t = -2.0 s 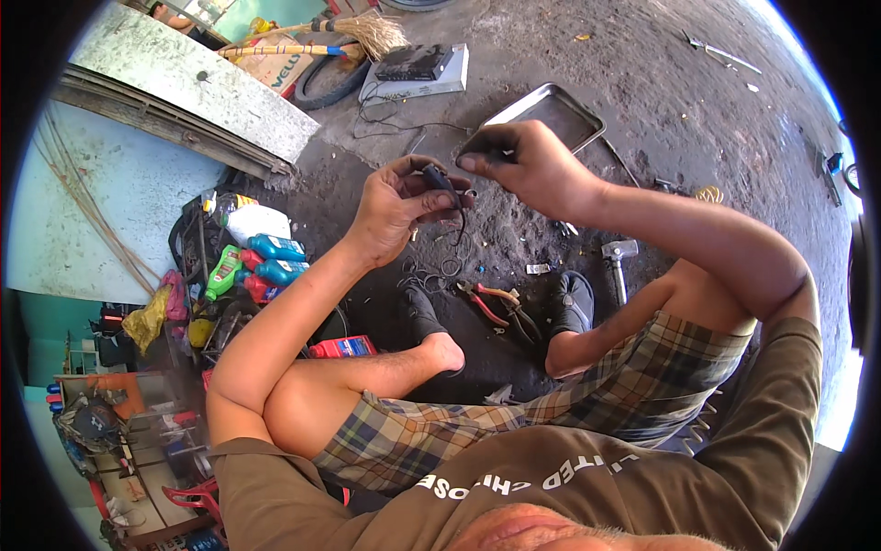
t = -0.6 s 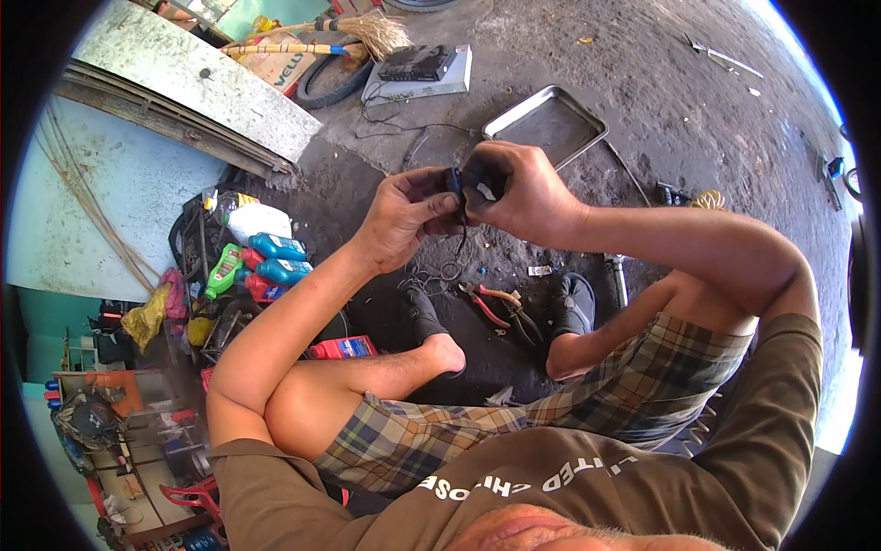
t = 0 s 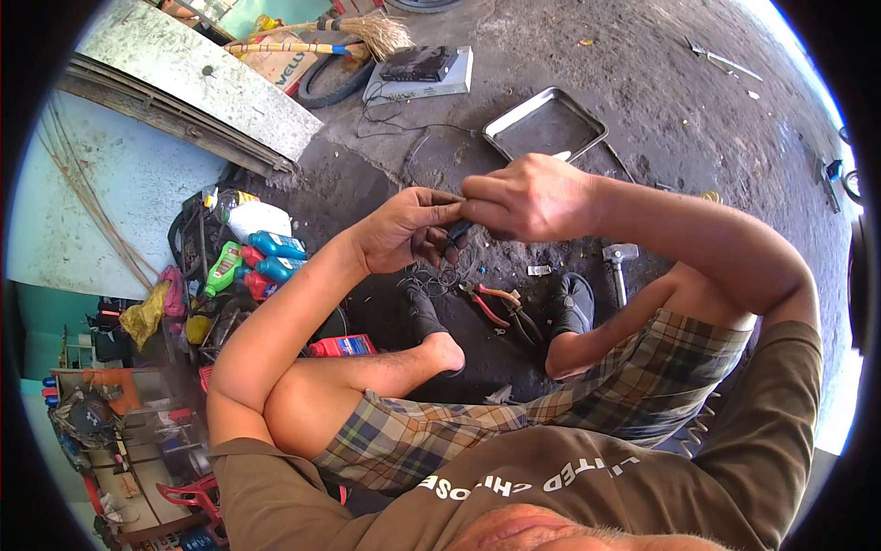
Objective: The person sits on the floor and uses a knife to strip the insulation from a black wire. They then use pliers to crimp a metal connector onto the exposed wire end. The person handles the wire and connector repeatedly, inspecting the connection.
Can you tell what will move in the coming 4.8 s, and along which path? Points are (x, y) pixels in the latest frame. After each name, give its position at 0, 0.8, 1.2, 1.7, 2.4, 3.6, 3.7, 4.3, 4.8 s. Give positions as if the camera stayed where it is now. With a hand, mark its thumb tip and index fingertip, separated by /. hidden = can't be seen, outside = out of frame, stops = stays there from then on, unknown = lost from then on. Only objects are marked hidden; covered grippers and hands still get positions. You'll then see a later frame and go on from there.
black cable with plugs: (456, 234) (460, 211) (455, 211) (448, 230) (459, 213) (460, 207) (462, 207) (492, 235) (485, 217)
small pointed knife: (557, 157) (550, 245) (558, 218) (568, 181) (559, 241) (588, 182) (604, 182) hidden hidden
small black connector with metal tip: (453, 175) (452, 177) (453, 175) (453, 176) (452, 177) (436, 174) (440, 176) (442, 192) (402, 186)
left hand: (453, 204)/(468, 214) (445, 190)/(450, 171) (443, 182)/(458, 179) (450, 199)/(461, 213) (450, 189)/(456, 180) (445, 186)/(445, 173) (446, 187)/(448, 172) (439, 200)/(443, 185) (399, 197)/(400, 178)
right hand: (495, 224)/(478, 208) (466, 189)/(473, 185) (473, 193)/(478, 178) (491, 226)/(472, 203) (466, 189)/(479, 183) (519, 120)/(534, 136) (526, 120)/(542, 138) (468, 214)/(474, 205) (477, 227)/(484, 214)

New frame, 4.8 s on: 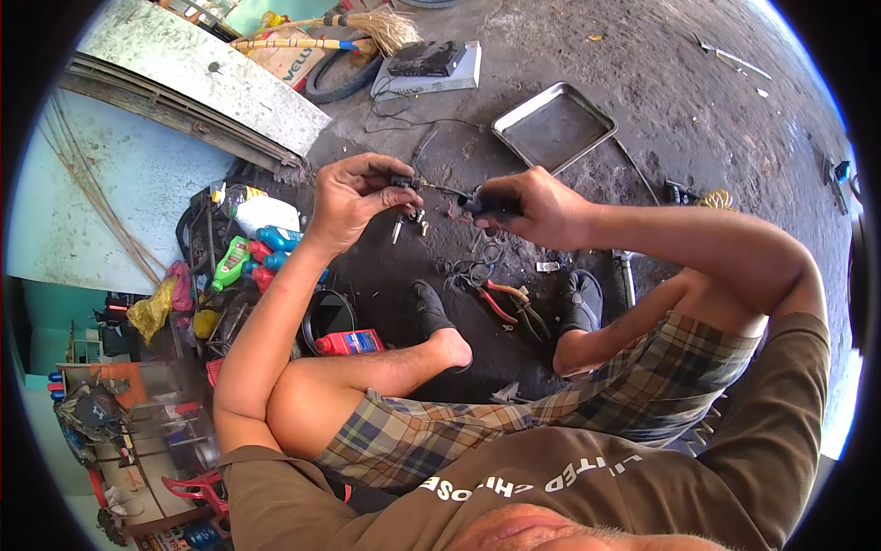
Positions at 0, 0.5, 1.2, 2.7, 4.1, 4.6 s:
black cable with plugs: (493, 214) (477, 207) (494, 230) stops
small black connector with metal tip: (407, 182) (421, 194) (435, 188) (428, 185) (431, 175) (438, 179)
left hand: (405, 192)/(406, 173) (419, 203)/(413, 187) (428, 195)/(427, 178) (417, 164)/(409, 192) (435, 180)/(445, 181) (420, 165)/(438, 180)
right hand: (484, 224)/(492, 210) (457, 217)/(457, 206) (464, 201)/(458, 203) (462, 203)/(454, 201) (464, 195)/(467, 197) (462, 192)/(460, 193)

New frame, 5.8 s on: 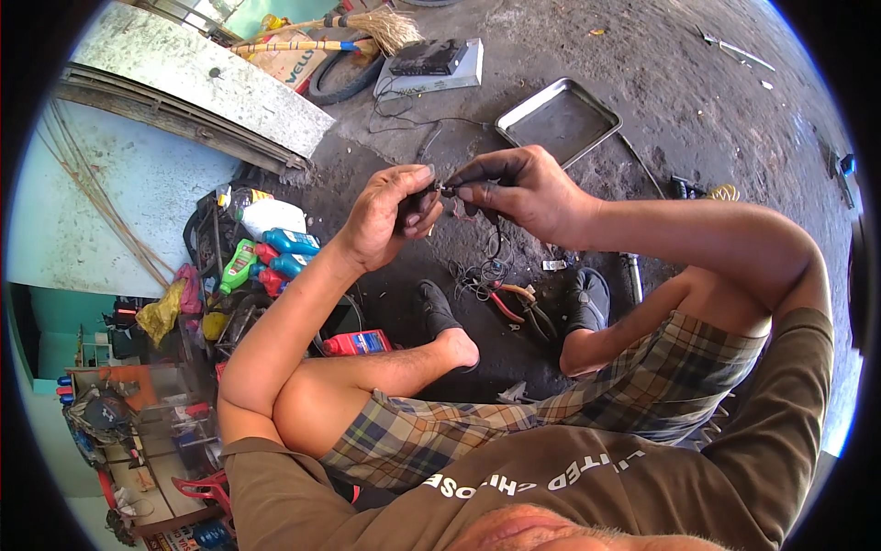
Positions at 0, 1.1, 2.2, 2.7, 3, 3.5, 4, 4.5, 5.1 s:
left hand: (423, 166)/(418, 203) (430, 191)/(432, 186) (433, 184)/(438, 190) (444, 191)/(447, 199) (439, 186)/(444, 192) (441, 184)/(448, 193) (447, 198)/(448, 187) (450, 213)/(446, 194) (432, 193)/(434, 172)
right hand: (466, 197)/(455, 191) (464, 196)/(461, 192) (466, 205)/(459, 201) (472, 211)/(462, 206) (469, 208)/(461, 209) (471, 202)/(464, 206) (474, 196)/(468, 206) (472, 199)/(463, 209) (472, 191)/(470, 194)

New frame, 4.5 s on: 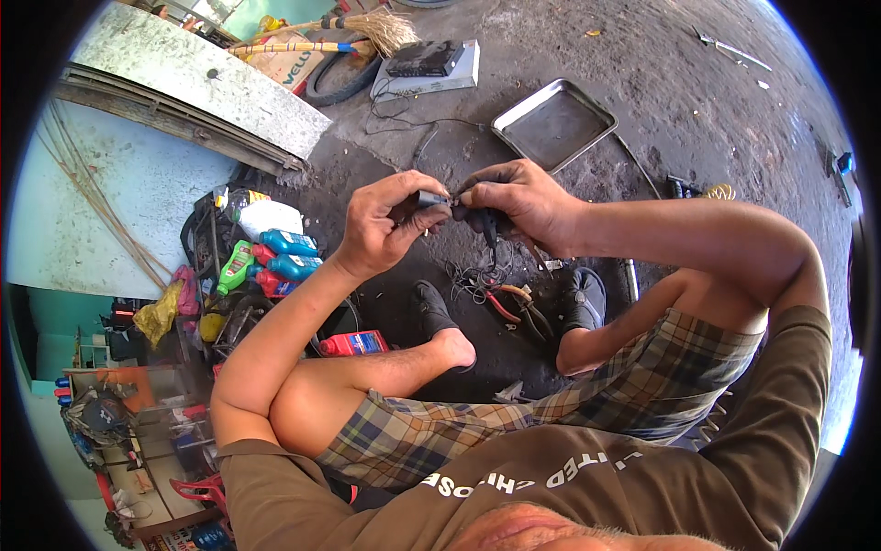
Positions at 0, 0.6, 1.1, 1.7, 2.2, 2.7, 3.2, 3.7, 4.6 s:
black cable with plugs: (491, 240) (492, 231) (498, 232) (486, 214) (481, 214) (492, 201) (475, 198) (470, 182) (431, 157)
small pointed knife: (534, 252) hidden hidden hidden hidden hidden (532, 214) (553, 174) (530, 232)
small black connector with metal tip: (432, 201) (419, 183) (433, 188) (435, 185) (382, 138) (402, 155) hidden hidden hidden
left hand: (444, 212)/(441, 193) (427, 192)/(429, 171) (439, 196)/(442, 175) (430, 171)/(440, 170) (364, 139)/(381, 126) (403, 168)/(392, 145) (449, 187)/(455, 143) (456, 212)/(463, 217) (408, 106)/(434, 107)
right hand: (467, 198)/(458, 208) (466, 190)/(464, 193) (469, 189)/(471, 185) (472, 216)/(465, 202) (467, 216)/(468, 213) (474, 155)/(473, 157) (459, 136)/(449, 152) (502, 91)/(485, 80) (436, 209)/(445, 207)

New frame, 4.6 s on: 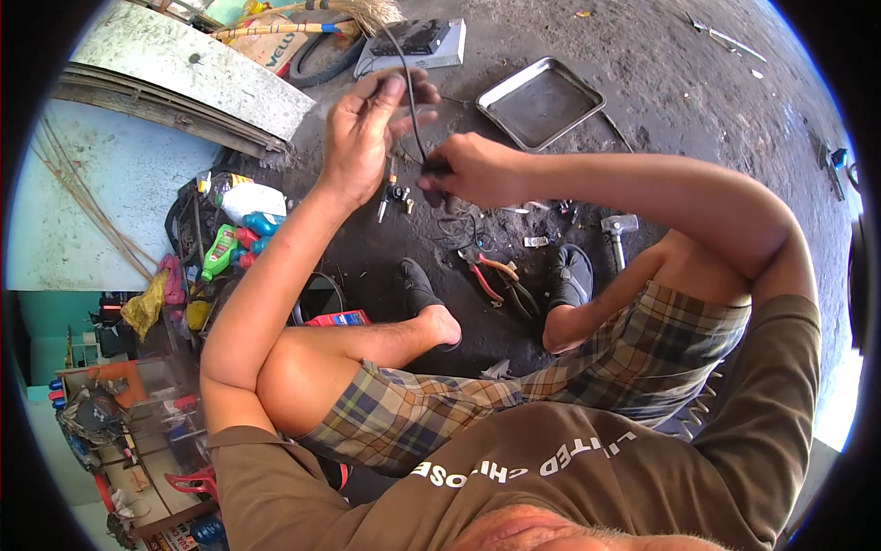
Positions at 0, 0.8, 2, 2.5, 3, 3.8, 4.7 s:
black cable with plugs: (417, 135) (446, 186) (425, 168) (429, 180) (441, 199) (446, 217) (440, 235)
small pointed knife: (515, 208) (562, 171) (570, 187) (569, 193) (555, 199) (529, 209) (525, 206)
left hand: (395, 85)/(420, 86) (408, 184)/(425, 180) (334, 122)/(343, 132) (374, 139)/(366, 114) (444, 199)/(440, 159) (424, 180)/(419, 185) (415, 174)/(428, 190)
right hand: (422, 186)/(430, 184) (473, 112)/(458, 142) (480, 177)/(482, 186) (482, 183)/(467, 193) (445, 156)/(449, 190) (444, 151)/(443, 182) (438, 153)/(437, 156)

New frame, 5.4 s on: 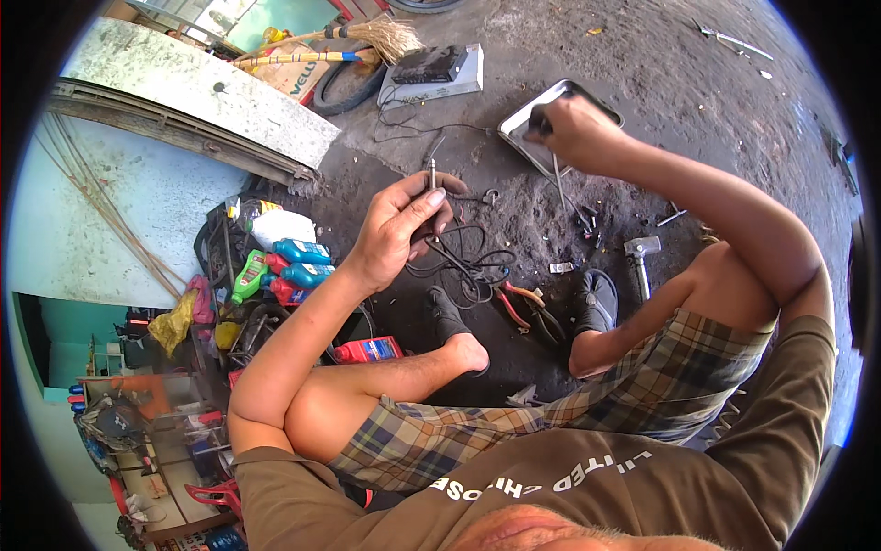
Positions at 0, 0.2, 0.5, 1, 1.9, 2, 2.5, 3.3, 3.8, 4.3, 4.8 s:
black cable with plugs: (465, 262) (469, 263) (474, 253) (469, 254) (467, 243) (466, 244) (475, 269) (474, 264) (470, 270) (474, 258) (472, 270)
small pointed knife: (556, 168) (534, 111) (465, 178) (449, 179) (447, 183) (447, 179) (457, 196) (460, 202) (462, 206) (453, 194) (466, 211)
left hand: (441, 192)/(462, 189) (442, 187)/(464, 184) (449, 194)/(465, 166) (434, 183)/(455, 166) (453, 191)/(453, 193) (454, 189)/(453, 194) (465, 206)/(464, 209) (472, 213)/(467, 218) (470, 217)/(462, 219) (461, 206)/(458, 206) (474, 220)/(461, 217)
right hand: (530, 132)/(540, 130) (520, 74)/(528, 84) (482, 140)/(493, 133) (482, 195)/(470, 168) (468, 202)/(480, 199) (467, 201)/(480, 194) (475, 218)/(485, 211) (481, 221)/(489, 229) (483, 223)/(492, 231) (473, 217)/(481, 222) (489, 236)/(485, 232)

